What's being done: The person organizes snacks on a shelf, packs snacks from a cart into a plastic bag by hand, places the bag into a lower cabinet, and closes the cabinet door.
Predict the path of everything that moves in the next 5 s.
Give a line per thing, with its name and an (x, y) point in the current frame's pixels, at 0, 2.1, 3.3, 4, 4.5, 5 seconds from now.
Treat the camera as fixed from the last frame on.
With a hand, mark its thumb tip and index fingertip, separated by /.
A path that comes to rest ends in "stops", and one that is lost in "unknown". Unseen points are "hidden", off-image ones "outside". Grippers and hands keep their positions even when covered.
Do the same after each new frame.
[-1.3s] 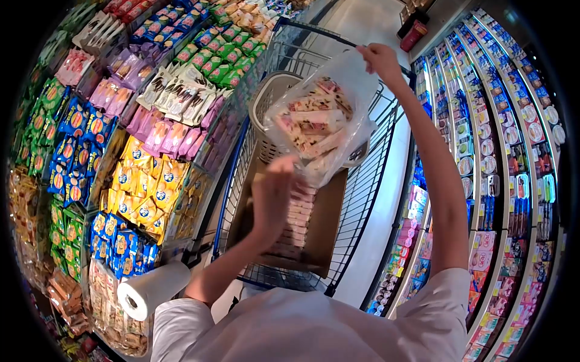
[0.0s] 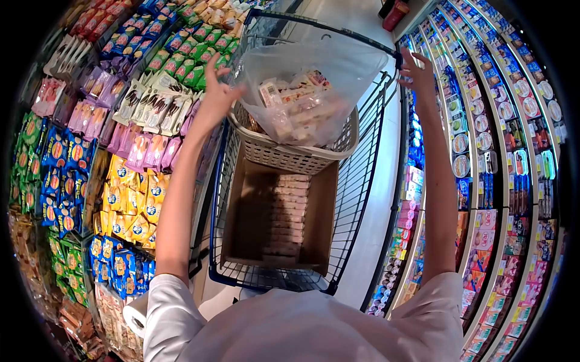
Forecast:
clear plastic bag full of snack bars: (304, 98) (310, 109) (301, 103) stops
left hand: (241, 83)/(225, 58) (345, 122)/(340, 110) (154, 314)/(153, 306) (330, 257)/(332, 256) (334, 202)/(337, 193) (339, 227)/(333, 223)
right hand: (396, 53)/(404, 55) (333, 241)/(335, 230) (221, 307)/(216, 303) (317, 262)/(323, 260) (355, 223)/(367, 202) (351, 219)/(357, 199)

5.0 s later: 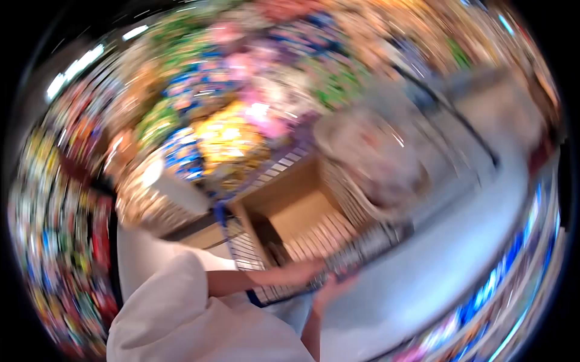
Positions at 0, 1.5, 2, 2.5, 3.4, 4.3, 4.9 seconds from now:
thin transparent plastic bag: hidden hidden hidden hidden hidden (133, 136) (149, 147)
left hand: (325, 278)/(326, 273) (104, 225)/(105, 225) (97, 136)/(99, 136) (137, 136)/(139, 136) (134, 142)/(135, 142) (128, 140)/(128, 141) (126, 137)/(128, 136)
right hand: (338, 281)/(361, 274) (105, 208)/(106, 208) (106, 160)/(107, 160) (121, 131)/(122, 130) (122, 131)/(122, 134) (128, 141)/(135, 139) (148, 151)/(149, 150)

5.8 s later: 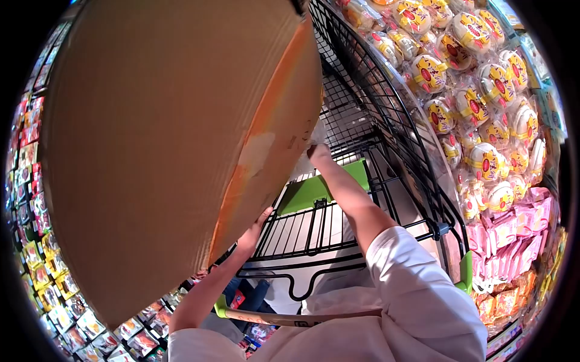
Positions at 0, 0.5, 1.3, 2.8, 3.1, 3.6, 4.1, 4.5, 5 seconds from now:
large flattened cardboard box: (186, 149) (160, 144) (183, 116) hidden hidden hidden hidden hidden hidden
thin transparent plastic bag: (310, 149) (296, 167) (320, 202) (470, 354) (488, 345) hidden hidden hidden hidden
left hand: (268, 210)/(260, 203) (245, 222)/(229, 212) (247, 234)/(246, 220) (481, 345)/(480, 345) (502, 333)/(501, 334) unknown
right hand: (313, 156)/(312, 156) (295, 174)/(295, 171) (368, 204)/(365, 198) outside (481, 355)/(483, 352) unknown

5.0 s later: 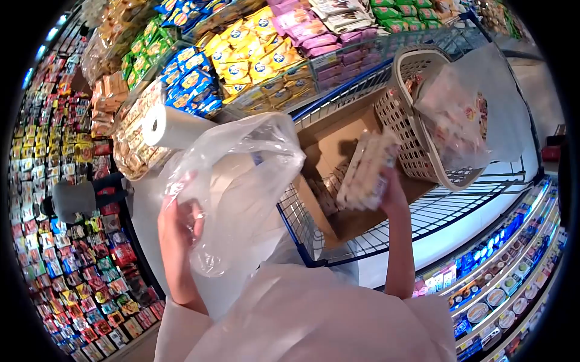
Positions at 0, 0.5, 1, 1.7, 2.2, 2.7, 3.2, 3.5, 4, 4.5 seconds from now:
thin transparent plastic bag: (236, 186) (185, 208) (223, 211) (222, 205) (219, 216) (207, 224) (203, 218) (223, 219) (245, 212) (241, 205)
bunch of pink-and-white snack bars: (367, 170) (197, 202) hidden hidden hidden hidden hidden hidden hidden hidden
bunch of pink-and-white snack bars: (340, 188) (340, 188) (340, 188) (342, 197) (341, 192) (336, 176) (216, 239) hidden hidden hidden
left hand: (172, 194)/(190, 176) (172, 235)/(185, 222) (180, 221)/(190, 215) (179, 224)/(185, 218) (167, 229)/(177, 222) (165, 232)/(176, 219) (168, 236)/(179, 219) (180, 227)/(189, 218) (202, 220)/(207, 214) (199, 211)/(203, 204)
right hand: (380, 164)/(364, 157) (192, 201)/(188, 210) (335, 162)/(335, 154) (327, 183)/(329, 177) (329, 182)/(330, 177) (335, 172)/(340, 160) (207, 242)/(207, 224) (323, 163)/(326, 159) (313, 188)/(315, 184) (320, 188)/(318, 182)

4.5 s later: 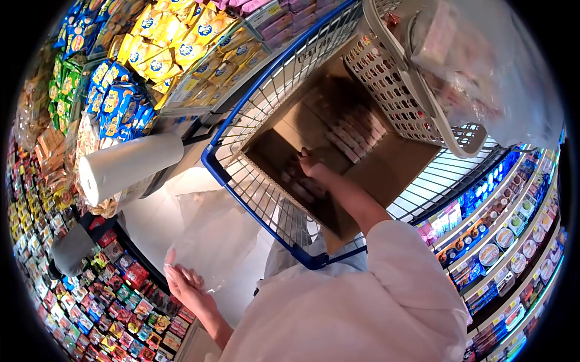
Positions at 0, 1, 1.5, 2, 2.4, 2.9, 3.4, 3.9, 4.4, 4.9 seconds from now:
thin transparent plastic bag: (210, 237) (206, 247) (191, 271) (195, 270) (215, 246) (210, 232) (204, 245) (194, 262) (166, 279) (202, 255)
bunch of pink-and-white snack bars: (305, 179) (315, 179) (323, 168) (202, 265) hidden hidden hidden hidden hidden hidden
bunch of pink-and-white snack bars: (351, 138) (351, 138) (351, 138) (351, 138) (350, 139) (340, 144) (339, 147) (343, 134) (214, 288) hidden
left hand: (168, 267)/(170, 252) (165, 280)/(168, 265) (152, 290)/(159, 273) (154, 292)/(160, 277) (177, 268)/(184, 257) (182, 271)/(188, 260) (171, 277)/(178, 266) (161, 278)/(167, 267) (151, 284)/(156, 274) (177, 274)/(184, 265)
right hand: (299, 163)/(296, 156) (302, 173)/(300, 160) (334, 173)/(339, 152) (211, 290)/(198, 277) (330, 140)/(343, 116) (333, 155)/(333, 123) (329, 159)/(331, 126) (342, 129)/(346, 114) (206, 285)/(203, 277) (230, 226)/(227, 224)

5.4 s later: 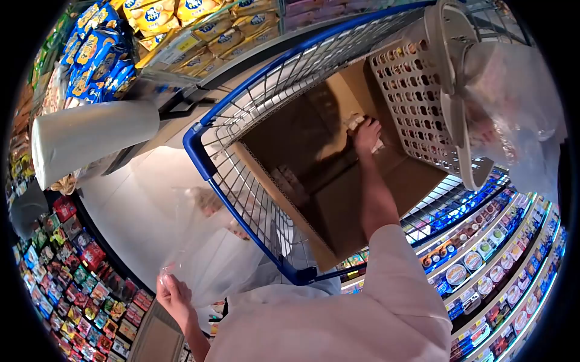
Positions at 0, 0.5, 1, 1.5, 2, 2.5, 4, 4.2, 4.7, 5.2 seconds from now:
thin transparent plastic bag: (213, 240) (199, 258) (183, 244) (223, 230) (216, 229) (198, 229) (138, 296) (147, 309) (152, 315) (163, 313)
bunch of pink-and-white snack bars: (364, 132) (349, 168) hidden hidden hidden hidden hidden hidden hidden hidden
bunch of pink-and-white snack bars: (288, 184) (286, 182) (284, 181) (283, 181) (289, 174) (301, 162) hidden hidden hidden hidden
left hand: (167, 275)/(173, 266) (154, 283)/(162, 269) (148, 292)/(154, 278) (173, 254)/(177, 245) (174, 253)/(178, 245) (164, 255)/(172, 245) (148, 314)/(137, 294) (156, 306)/(156, 304) (134, 361)/(103, 325) (190, 318)/(165, 281)
right hand: (350, 131)/(369, 120) (338, 157)/(323, 151) (210, 263)/(212, 257) (279, 183)/(278, 163) (282, 179)/(291, 157) (294, 159)/(308, 144) (170, 343)/(161, 337) (176, 343)/(155, 334) (186, 298)/(169, 285) (191, 340)/(182, 332)

